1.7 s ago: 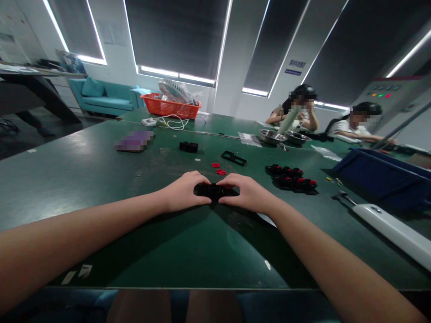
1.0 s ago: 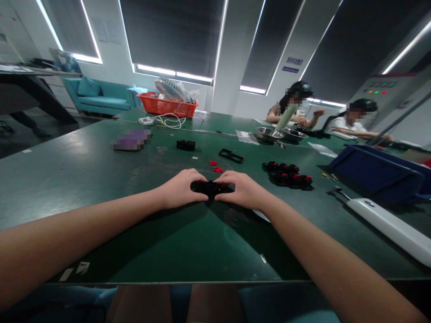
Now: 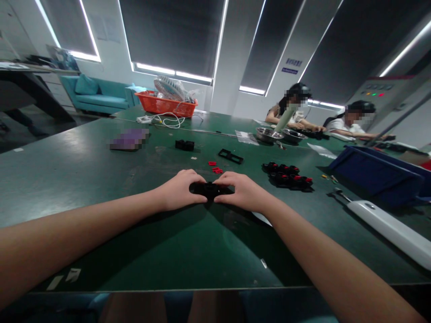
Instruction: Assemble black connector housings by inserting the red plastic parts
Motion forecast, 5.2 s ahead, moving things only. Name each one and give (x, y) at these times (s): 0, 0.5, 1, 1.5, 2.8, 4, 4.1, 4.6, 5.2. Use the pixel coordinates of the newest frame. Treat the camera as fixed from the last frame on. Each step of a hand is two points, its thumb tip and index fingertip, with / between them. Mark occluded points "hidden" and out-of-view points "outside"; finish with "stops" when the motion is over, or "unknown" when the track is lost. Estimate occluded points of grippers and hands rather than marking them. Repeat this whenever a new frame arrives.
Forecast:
small red plastic insert: (212, 163) (212, 163) (212, 163) (212, 163) (212, 163) (214, 160) (217, 161) (215, 178) (213, 181)
right hand: (215, 199)/(209, 189) (215, 200)/(209, 190) (215, 200)/(209, 190) (214, 200)/(209, 190) (216, 201)/(210, 188) (217, 163)/(206, 157) (220, 163)/(209, 157) (217, 180)/(212, 174) (217, 185)/(208, 178)

